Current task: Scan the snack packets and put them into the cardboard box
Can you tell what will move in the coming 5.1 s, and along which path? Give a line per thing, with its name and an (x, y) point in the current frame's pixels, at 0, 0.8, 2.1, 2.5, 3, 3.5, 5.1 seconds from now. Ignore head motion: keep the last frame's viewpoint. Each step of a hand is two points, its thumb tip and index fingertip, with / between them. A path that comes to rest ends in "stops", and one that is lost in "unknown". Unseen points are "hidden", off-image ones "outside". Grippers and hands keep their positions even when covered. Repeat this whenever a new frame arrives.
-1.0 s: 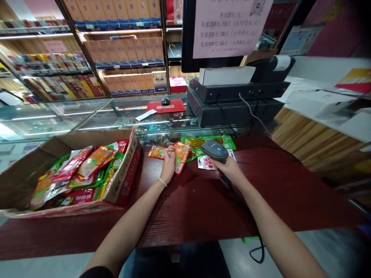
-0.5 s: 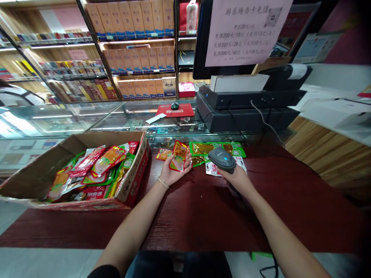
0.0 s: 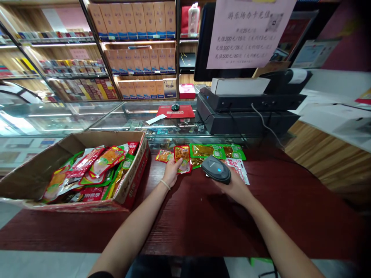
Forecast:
gray barcode scanner: (216, 169) (217, 162) (240, 171) (279, 187) (273, 184) (235, 162) (205, 164)
red and orange snack packet: (182, 159) (180, 152) (106, 161) stops
white and red snack packet: (237, 168) (237, 168) (237, 168) (235, 172) (227, 168) (184, 154) (175, 143)
left hand: (184, 159)/(184, 156) (179, 153)/(179, 150) (191, 174)/(196, 164) (230, 185)/(230, 169) (229, 180)/(223, 178) (182, 154)/(182, 156) (169, 150)/(168, 144)
right hand: (213, 179)/(213, 165) (211, 174)/(211, 170) (239, 183)/(237, 175) (276, 200)/(274, 193) (272, 197)/(271, 188) (233, 173)/(238, 162) (207, 172)/(207, 162)

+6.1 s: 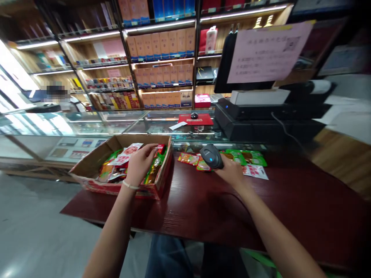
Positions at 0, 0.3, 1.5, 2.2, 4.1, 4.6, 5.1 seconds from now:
gray barcode scanner: (212, 157) (243, 158) (259, 161) (219, 178) (233, 164) (270, 156) (282, 157)
green snack packet: (230, 156) (230, 156) (205, 157) (190, 154) (139, 150) stops
left hand: (156, 150)/(158, 146) (201, 151)/(201, 147) (207, 158)/(205, 159) (196, 157)/(193, 154) (162, 149)/(162, 144) (239, 157)/(239, 152) (253, 165)/(246, 153)
right hand: (212, 165)/(215, 158) (246, 166)/(248, 160) (255, 166)/(261, 160) (226, 185)/(222, 173) (236, 171)/(237, 165) (269, 165)/(276, 161) (279, 165)/(286, 162)

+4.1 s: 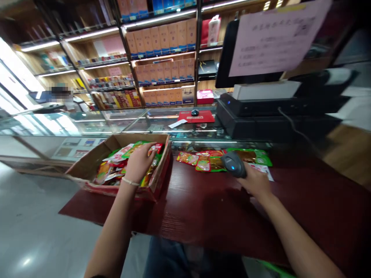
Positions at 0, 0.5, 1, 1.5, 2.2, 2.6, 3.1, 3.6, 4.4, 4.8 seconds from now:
gray barcode scanner: (234, 164) (276, 156) (289, 157) (288, 157) (288, 159) (250, 164) (240, 169) (237, 171) (228, 176) (233, 171)
green snack packet: (252, 157) (252, 157) (258, 156) (247, 156) (235, 144) (195, 155) (198, 164) (200, 162) (193, 160) (197, 158)
left hand: (157, 150)/(158, 144) (241, 157)/(241, 152) (257, 165)/(250, 153) (239, 161)/(240, 154) (233, 147)/(229, 141) (195, 152)/(206, 154) (195, 157)/(204, 158) (202, 159)/(202, 158) stops
right hand: (237, 172)/(239, 165) (274, 165)/(282, 162) (286, 166)/(294, 162) (283, 165)/(291, 160) (277, 165)/(287, 161) (246, 172)/(250, 163) (238, 175)/(241, 170) (241, 178)/(238, 167) (235, 185)/(233, 175) (239, 179)/(236, 170)

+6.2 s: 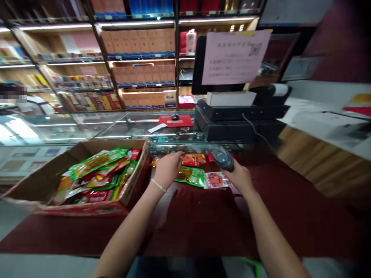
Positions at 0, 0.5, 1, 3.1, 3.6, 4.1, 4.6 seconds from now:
gray barcode scanner: (223, 159) (245, 155) (251, 154) (210, 167) (188, 164) (232, 163) (252, 168)
white and red snack packet: (216, 180) (216, 180) (216, 180) (216, 180) (216, 180) (216, 180) (230, 178)
long red snack packet: (210, 158) (226, 156) (221, 147) (90, 147) (74, 168) (59, 189) (59, 189)
left hand: (182, 159)/(184, 154) (223, 165)/(224, 159) (212, 151)/(213, 149) (82, 161)/(85, 149) (88, 165)/(93, 158) (197, 167)/(199, 161) (228, 186)/(224, 180)
right hand: (223, 167)/(225, 158) (243, 164)/(248, 161) (247, 161)/(252, 160) (207, 176)/(208, 171) (186, 175)/(189, 168) (229, 173)/(231, 166) (249, 177)/(251, 172)

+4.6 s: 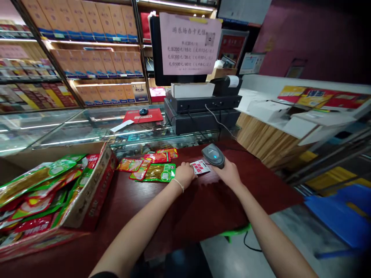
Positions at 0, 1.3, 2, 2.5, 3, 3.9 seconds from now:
gray barcode scanner: (213, 156) (156, 157) (124, 147) (128, 151) (179, 149) (183, 153)
green snack packet: (157, 172) (157, 172) (157, 172) (157, 172) (160, 173) (147, 158)
white and red snack packet: (198, 168) (127, 156) (33, 173) (42, 208) stops
left hand: (196, 175)/(193, 171) (130, 158)/(127, 154) (15, 186)/(3, 166) (72, 176)/(80, 163) (163, 185)/(163, 166) (138, 159)/(139, 159)
right hand: (212, 165)/(213, 159) (161, 164)/(154, 157) (124, 161)/(125, 146) (130, 162)/(134, 151) (180, 158)/(183, 152) (183, 162)/(186, 155)

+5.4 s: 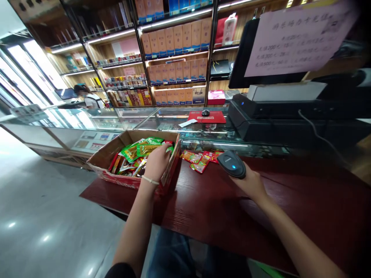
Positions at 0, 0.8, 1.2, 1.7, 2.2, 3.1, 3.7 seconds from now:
gray barcode scanner: (232, 164) (252, 162) (257, 160) (250, 164) (246, 166) (249, 163) (230, 161)
long red snack packet: (213, 157) (224, 160) (213, 157) (214, 154) (222, 163) (219, 153) (159, 131)
left hand: (171, 151)/(173, 147) (227, 165)/(226, 157) (220, 156)/(221, 158) (207, 148)/(211, 149) (223, 161)/(221, 157) (218, 153)/(216, 147) (161, 143)/(160, 129)
right hand: (230, 173)/(232, 159) (253, 171)/(257, 165) (256, 169)/(262, 165) (248, 171)/(254, 167) (246, 173)/(251, 164) (249, 172)/(251, 164) (225, 170)/(227, 161)

